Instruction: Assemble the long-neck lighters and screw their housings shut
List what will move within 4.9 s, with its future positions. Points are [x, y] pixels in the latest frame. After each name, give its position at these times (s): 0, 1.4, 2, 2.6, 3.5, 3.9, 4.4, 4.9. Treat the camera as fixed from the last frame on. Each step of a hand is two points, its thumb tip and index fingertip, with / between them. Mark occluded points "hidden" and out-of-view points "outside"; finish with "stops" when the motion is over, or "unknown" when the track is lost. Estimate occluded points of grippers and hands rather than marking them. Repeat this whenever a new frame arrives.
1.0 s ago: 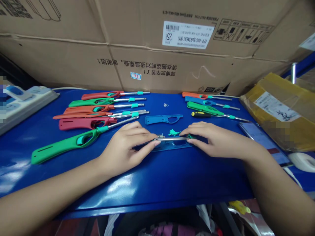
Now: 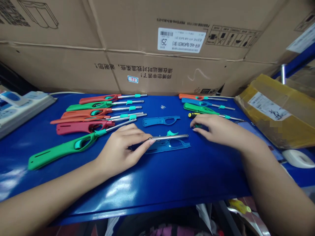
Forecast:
metal lighter neck with wires: [170, 137] [186, 131] [183, 134] [182, 138] [188, 141] [190, 139] [189, 148] [186, 149]
small green neck collar: [196, 126] [188, 120] stops
left hand: [153, 143]/[156, 142] [155, 152]/[152, 147] [151, 152]/[150, 148] [152, 152]/[150, 148] [149, 151]/[150, 145] [150, 151]/[151, 140] [152, 150]/[154, 142] [153, 145]/[160, 140]
right hand: [195, 129]/[191, 129] [186, 127]/[188, 135] [184, 133]/[187, 142] [183, 139]/[184, 143] [190, 142]/[189, 143] [193, 141]/[192, 141] [189, 144]/[188, 141] [179, 135]/[178, 135]

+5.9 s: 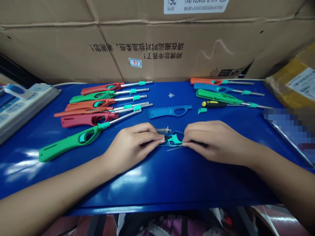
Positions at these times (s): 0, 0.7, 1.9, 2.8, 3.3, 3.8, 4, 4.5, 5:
blue lighter housing base: [170, 140] [170, 140] [171, 139] [172, 139] [173, 140] [173, 141] [173, 141] [174, 139] [176, 138]
left hand: [161, 142]/[165, 140] [164, 145]/[170, 133] [163, 146]/[172, 133] [164, 146]/[174, 134] [163, 146]/[174, 136] [164, 147]/[176, 136] stops
right hand: [186, 143]/[187, 147] [188, 140]/[189, 144] [188, 136]/[190, 141] [189, 138]/[191, 144] [190, 139]/[190, 144] [188, 141]/[187, 144] [188, 140]/[188, 144] [191, 137]/[195, 136] [203, 139]/[204, 139]

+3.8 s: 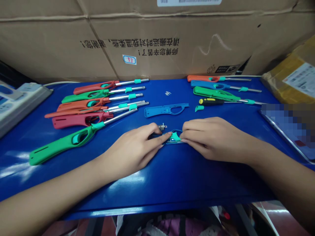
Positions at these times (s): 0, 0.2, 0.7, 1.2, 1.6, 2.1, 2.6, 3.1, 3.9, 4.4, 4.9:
metal lighter neck with wires: hidden hidden hidden [202, 136] [201, 136] [195, 138] hidden hidden [203, 136] stops
left hand: [160, 146]/[173, 135] [160, 146]/[172, 135] [158, 146]/[174, 137] [159, 146]/[173, 137] [159, 145]/[174, 137] [160, 145]/[174, 138] [159, 147]/[174, 137] [160, 146]/[173, 141] [157, 146]/[175, 142] [157, 146]/[174, 142] [161, 146]/[167, 137]
right hand: [185, 139]/[184, 143] [184, 138]/[185, 143] [187, 136]/[192, 135] [200, 137]/[201, 137] [198, 139]/[202, 139] [189, 137]/[197, 138] [185, 146]/[181, 142] [186, 138]/[187, 137] [185, 139]/[184, 141] [189, 141]/[188, 144] [192, 141]/[188, 145]

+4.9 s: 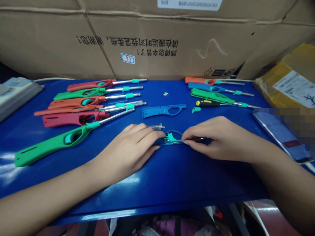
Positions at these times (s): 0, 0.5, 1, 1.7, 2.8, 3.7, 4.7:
metal lighter neck with wires: [202, 138] [205, 136] [207, 133] [201, 135] hidden hidden hidden
clear gas tank with valve: [157, 128] [157, 128] [157, 128] [157, 126] [153, 126] [157, 137] [160, 140]
left hand: [158, 147]/[165, 138] [157, 148]/[166, 142] [157, 148]/[167, 143] [159, 148]/[163, 133] [152, 131]/[157, 126] [159, 141]/[163, 135] [159, 142]/[164, 139]
right hand: [189, 142]/[185, 146] [189, 139]/[185, 142] [190, 137]/[184, 137] [187, 136]/[193, 134] [183, 143]/[182, 142] [179, 139]/[175, 142] [177, 139]/[175, 144]

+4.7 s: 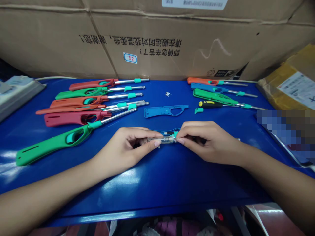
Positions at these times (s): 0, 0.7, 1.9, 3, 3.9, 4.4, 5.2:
clear gas tank with valve: [162, 140] [162, 143] [157, 138] [159, 136] [159, 134] [163, 136] hidden
left hand: [162, 143]/[166, 139] [163, 145]/[169, 141] [156, 142]/[165, 136] [153, 142]/[164, 135] [147, 144]/[171, 137] [150, 143]/[170, 134] [152, 143]/[168, 134]
right hand: [179, 140]/[178, 145] [180, 143]/[178, 148] [179, 138]/[174, 136] [190, 126]/[184, 126] [189, 134]/[186, 136] [189, 133]/[187, 135] [185, 152]/[168, 137]

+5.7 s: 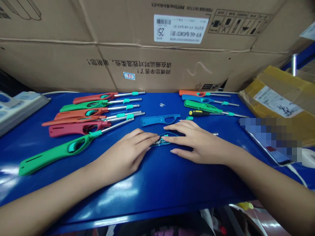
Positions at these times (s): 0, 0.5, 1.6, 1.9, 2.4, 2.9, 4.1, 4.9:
blue lighter housing cover: [160, 120] [160, 120] [160, 120] [160, 120] [160, 120] [168, 121] [166, 139] [165, 140]
left hand: [150, 147]/[162, 139] [150, 148]/[162, 140] [150, 149]/[159, 142] [151, 148]/[159, 140] [151, 147]/[159, 136] stops
right hand: [174, 152]/[162, 141] [175, 149]/[166, 144] [174, 142]/[168, 140] [174, 141]/[168, 139] [180, 129]/[169, 122] [180, 127]/[181, 127] [175, 146]/[169, 134] [175, 144]/[169, 134]

